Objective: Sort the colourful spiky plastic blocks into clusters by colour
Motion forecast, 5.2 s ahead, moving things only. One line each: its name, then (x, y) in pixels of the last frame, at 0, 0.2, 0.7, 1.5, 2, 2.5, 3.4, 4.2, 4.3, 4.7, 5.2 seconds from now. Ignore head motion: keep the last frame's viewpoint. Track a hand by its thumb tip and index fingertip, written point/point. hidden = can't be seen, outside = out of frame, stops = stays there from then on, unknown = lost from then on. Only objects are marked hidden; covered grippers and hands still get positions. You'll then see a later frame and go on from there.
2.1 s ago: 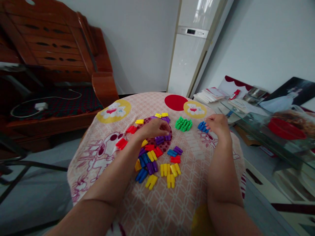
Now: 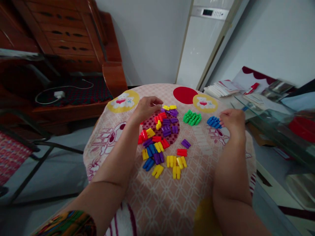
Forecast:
blue plastic block: (152, 150) (152, 150) (151, 147) (163, 129) (217, 122) (208, 126) hidden hidden hidden hidden hidden
blue plastic block: hidden hidden hidden (149, 150) (149, 150) (149, 150) (149, 150) (159, 133) (167, 122) (225, 123) hidden
left hand: (162, 107)/(162, 105) (147, 95)/(147, 93) (139, 90)/(139, 90) (147, 92)/(146, 92) (148, 92)/(147, 93) (149, 93)/(148, 94) (148, 94)/(148, 94) (147, 93)/(147, 93) (147, 93)/(147, 93) (150, 94)/(149, 94) (150, 95)/(150, 95)
right hand: (221, 115)/(218, 115) (182, 124)/(181, 122) (155, 148)/(153, 145) (167, 131)/(163, 127) (220, 120)/(217, 116) (209, 129)/(208, 127) (219, 122)/(218, 122) (161, 136)/(157, 134) (167, 126)/(164, 125) (227, 122)/(226, 120) unknown

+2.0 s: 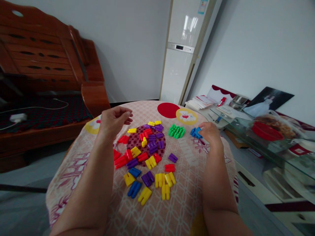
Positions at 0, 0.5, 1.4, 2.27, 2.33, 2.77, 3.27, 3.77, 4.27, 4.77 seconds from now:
blue plastic block: (198, 133) (193, 138) hidden hidden hidden hidden hidden hidden hidden hidden
blue plastic block: (134, 172) (134, 172) (134, 172) (145, 152) (152, 140) (205, 134) hidden hidden hidden hidden
blue plastic block: (134, 189) (134, 189) (134, 189) (134, 189) (134, 189) (134, 189) (134, 189) (134, 189) (134, 189) (133, 178)
right hand: (201, 132)/(198, 128) (193, 140)/(193, 139) (200, 133)/(200, 133) (147, 154)/(143, 153) (153, 143)/(150, 142) (207, 132)/(206, 131) unknown

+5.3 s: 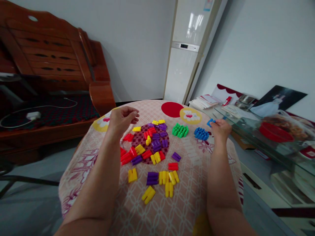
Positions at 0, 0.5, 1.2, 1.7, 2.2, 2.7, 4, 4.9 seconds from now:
blue plastic block: (211, 123) (208, 132) hidden hidden hidden hidden hidden hidden
yellow plastic block: (161, 122) (161, 122) (161, 122) (161, 122) (160, 129) (159, 139) (187, 143) (215, 146)
yellow plastic block: (155, 123) (155, 123) (155, 123) hidden hidden hidden (156, 141) (179, 146)
left hand: (138, 113)/(138, 114) (140, 114)/(140, 115) (141, 115)/(141, 115) (163, 125)/(163, 118) (163, 138)/(166, 136) (159, 142)/(164, 139) (155, 142)/(158, 139) (177, 145)/(182, 143)
right hand: (210, 122)/(211, 121) (210, 130)/(209, 129) (204, 122)/(203, 119) (195, 144)/(193, 144) (195, 145)/(191, 145) (194, 146)/(191, 146) (187, 145)/(188, 146) (213, 147)/(214, 148)

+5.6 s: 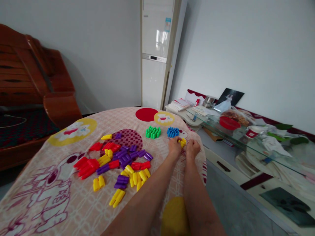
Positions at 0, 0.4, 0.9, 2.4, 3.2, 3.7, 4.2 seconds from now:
yellow plastic block: hidden hidden hidden (166, 150) (174, 149) (181, 145) (180, 146)
left hand: (178, 143)/(183, 141) (181, 145)/(184, 138) (156, 183)/(160, 176) (161, 150)/(168, 147) (170, 152)/(174, 147) (178, 145)/(180, 139) (178, 147)/(180, 137)
right hand: (192, 140)/(189, 141) (191, 139)/(187, 140) (191, 139)/(188, 141) (190, 140)/(187, 142) (180, 143)/(181, 139) (188, 137)/(184, 140) (188, 138)/(184, 140)

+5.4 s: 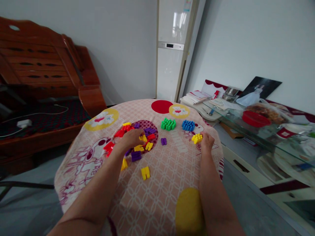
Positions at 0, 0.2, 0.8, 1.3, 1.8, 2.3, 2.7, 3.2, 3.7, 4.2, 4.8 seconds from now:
yellow plastic block: (143, 138) (145, 136) (191, 139) (194, 139) hidden hidden hidden hidden hidden hidden hidden
yellow plastic block: (127, 124) (127, 124) (127, 124) (127, 124) (127, 124) (138, 120) (183, 132) (187, 134) (192, 136) stops
left hand: (143, 142)/(144, 136) (145, 139)/(147, 133) (187, 138)/(191, 135) (190, 140)/(195, 135) (142, 121)/(142, 116) (140, 121)/(140, 119) (180, 133)/(185, 132) (184, 134)/(187, 130) (190, 131)/(192, 130) stops

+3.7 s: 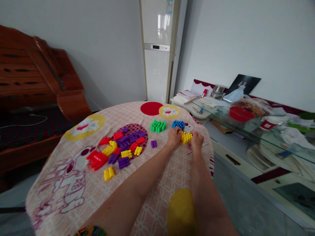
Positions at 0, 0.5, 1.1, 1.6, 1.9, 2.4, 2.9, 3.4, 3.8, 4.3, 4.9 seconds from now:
yellow plastic block: (127, 154) (127, 154) (127, 154) (127, 154) (127, 154) (145, 155) (153, 159) (154, 156) (155, 153) (196, 138) (193, 142)
left hand: (180, 132)/(183, 130) (181, 133)/(183, 133) (179, 132)/(182, 131) (153, 146)/(156, 143) (129, 154)/(131, 152) (147, 154)/(148, 152) (154, 160)/(157, 156) (156, 157)/(158, 152) (156, 154)/(154, 162) (155, 157)/(158, 155) (154, 158)/(157, 155)
right hand: (195, 131)/(189, 133) (195, 131)/(189, 133) (194, 131)/(189, 133) (194, 132)/(190, 133) (194, 132)/(190, 134) (160, 144)/(158, 147) (156, 158)/(154, 158) (156, 156)/(154, 152) (155, 161)/(154, 156) (191, 139)/(195, 139) (189, 145)/(193, 146)

